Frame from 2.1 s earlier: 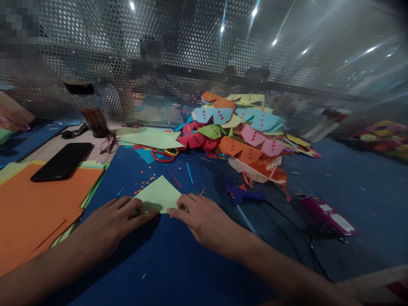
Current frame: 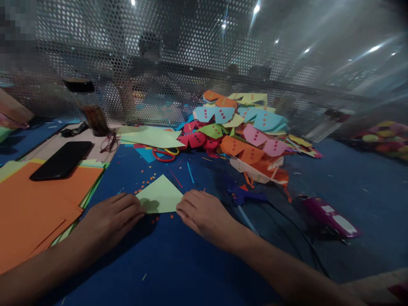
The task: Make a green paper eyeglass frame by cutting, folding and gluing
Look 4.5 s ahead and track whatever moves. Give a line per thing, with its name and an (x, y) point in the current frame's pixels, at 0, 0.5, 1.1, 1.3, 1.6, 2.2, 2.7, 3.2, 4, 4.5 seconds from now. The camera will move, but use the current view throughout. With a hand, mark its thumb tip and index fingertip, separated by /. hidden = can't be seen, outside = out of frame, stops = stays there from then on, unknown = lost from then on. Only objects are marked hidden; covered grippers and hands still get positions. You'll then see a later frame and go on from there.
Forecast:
left hand: (140, 214)/(144, 213) (142, 216)/(141, 220) (142, 212)/(137, 218) (142, 211)/(134, 219) (140, 209)/(131, 217) (133, 209)/(126, 216) (128, 211)/(122, 215) (122, 210)/(118, 213) stops
right hand: (179, 213)/(180, 212) (179, 215)/(180, 216) (180, 212)/(182, 214) (180, 211)/(184, 211) (182, 210)/(184, 211) (184, 209)/(186, 211) (184, 208)/(187, 211) (186, 207)/(188, 211) (191, 207)/(192, 212) (192, 208)/(193, 211)

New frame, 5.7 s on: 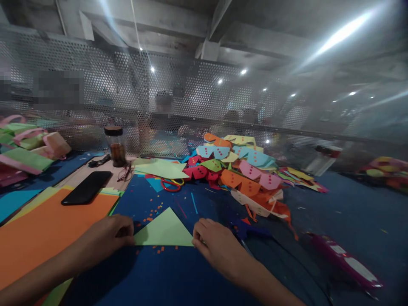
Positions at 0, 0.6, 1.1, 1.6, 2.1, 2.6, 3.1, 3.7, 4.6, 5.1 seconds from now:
left hand: (132, 236)/(126, 241) (126, 238)/(122, 241) (123, 240)/(122, 240) (122, 239)/(124, 241) (141, 241)/(142, 249) (142, 243)/(152, 249) (144, 243)/(154, 249) (144, 244)/(157, 250) (138, 253)/(164, 246) (126, 255)/(150, 248)
right hand: (198, 238)/(197, 242) (202, 238)/(199, 241) (203, 239)/(199, 243) (200, 243)/(191, 243) (186, 247)/(185, 247) (185, 245)/(184, 247) (185, 245)/(182, 247) (184, 245)/(181, 246) (183, 253)/(169, 245) (192, 249)/(183, 247)

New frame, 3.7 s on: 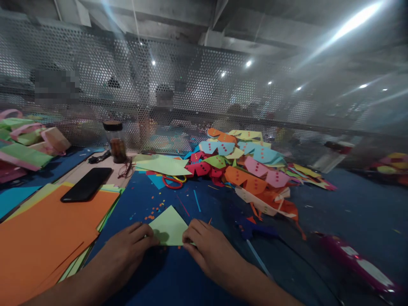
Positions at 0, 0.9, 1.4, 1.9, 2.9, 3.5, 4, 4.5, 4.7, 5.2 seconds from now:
light green folded paper triangle: (170, 229) (169, 227) (169, 230) (168, 229) (168, 230) (167, 231) (168, 231) (167, 235) (167, 241) (168, 249)
left hand: (145, 243)/(159, 249) (140, 252)/(166, 245) (127, 255)/(152, 247) (120, 253)/(140, 251) unknown
right hand: (187, 245)/(184, 246) (186, 253)/(171, 245) (195, 249)/(186, 246) (195, 238)/(195, 243) (214, 239)/(206, 242) (218, 241)/(207, 242) (224, 245)/(206, 242) (209, 231)/(203, 235) (193, 232)/(194, 234) (194, 240)/(191, 238)

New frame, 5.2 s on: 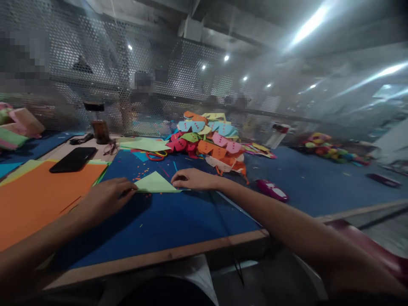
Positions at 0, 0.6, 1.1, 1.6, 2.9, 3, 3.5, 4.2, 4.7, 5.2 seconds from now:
light green folded paper triangle: (155, 184) (158, 186) (158, 186) (158, 186) (158, 186) (139, 188) (147, 183) (144, 162) (146, 163) (155, 192)
left hand: (136, 190)/(137, 191) (177, 206)/(183, 202) (228, 232)/(238, 216) (229, 238)/(236, 224) (203, 228)/(199, 234) (191, 210)/(186, 220) (150, 170)/(147, 179) (150, 172)/(147, 177) (146, 166)/(144, 171) (159, 183)/(153, 185)
right hand: (174, 185)/(173, 185) (192, 142)/(192, 149) (196, 140)/(196, 147) (195, 149)/(198, 157) (136, 176)/(139, 178) (143, 183)/(146, 183) (155, 191)/(153, 191) (148, 173)/(150, 174) (150, 169)/(148, 172) (147, 164)/(153, 170)

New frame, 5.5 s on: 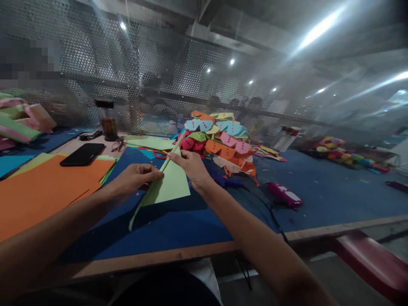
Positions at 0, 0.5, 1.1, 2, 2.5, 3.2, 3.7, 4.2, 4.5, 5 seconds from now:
light green folded paper triangle: (170, 183) (154, 192) (156, 210) (157, 208) (157, 210) (155, 211) (149, 188) (144, 190) stops
left hand: (167, 177)/(159, 180) (157, 184)/(149, 186) (154, 194)/(150, 199) (155, 195)/(149, 200) (153, 199)/(151, 206) (153, 199)/(157, 203) (144, 181)/(148, 183) (143, 181)/(146, 183) (140, 182)/(146, 186) (140, 181)/(148, 187)
right hand: (166, 153)/(169, 159) (174, 173)/(178, 191) (165, 192)/(171, 196) (177, 219)/(160, 210) (163, 217)/(166, 220) (163, 215)/(163, 209) (159, 192)/(156, 190) (155, 189)/(152, 190) stops

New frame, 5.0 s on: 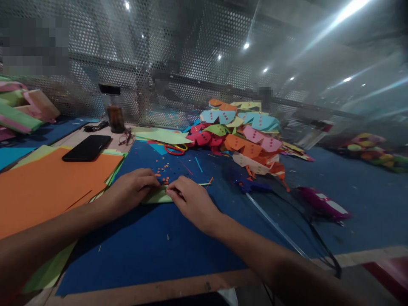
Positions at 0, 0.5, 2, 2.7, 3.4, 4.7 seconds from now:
left hand: (152, 184)/(161, 190) (150, 185)/(161, 194) (142, 190)/(158, 199) (155, 194)/(159, 201) (154, 196)/(158, 198) (159, 196)/(160, 194)
right hand: (169, 192)/(167, 193) (168, 191)/(167, 193) (166, 202)/(167, 201) (165, 200)/(166, 200) (168, 197)/(166, 193) (177, 200)/(168, 195)

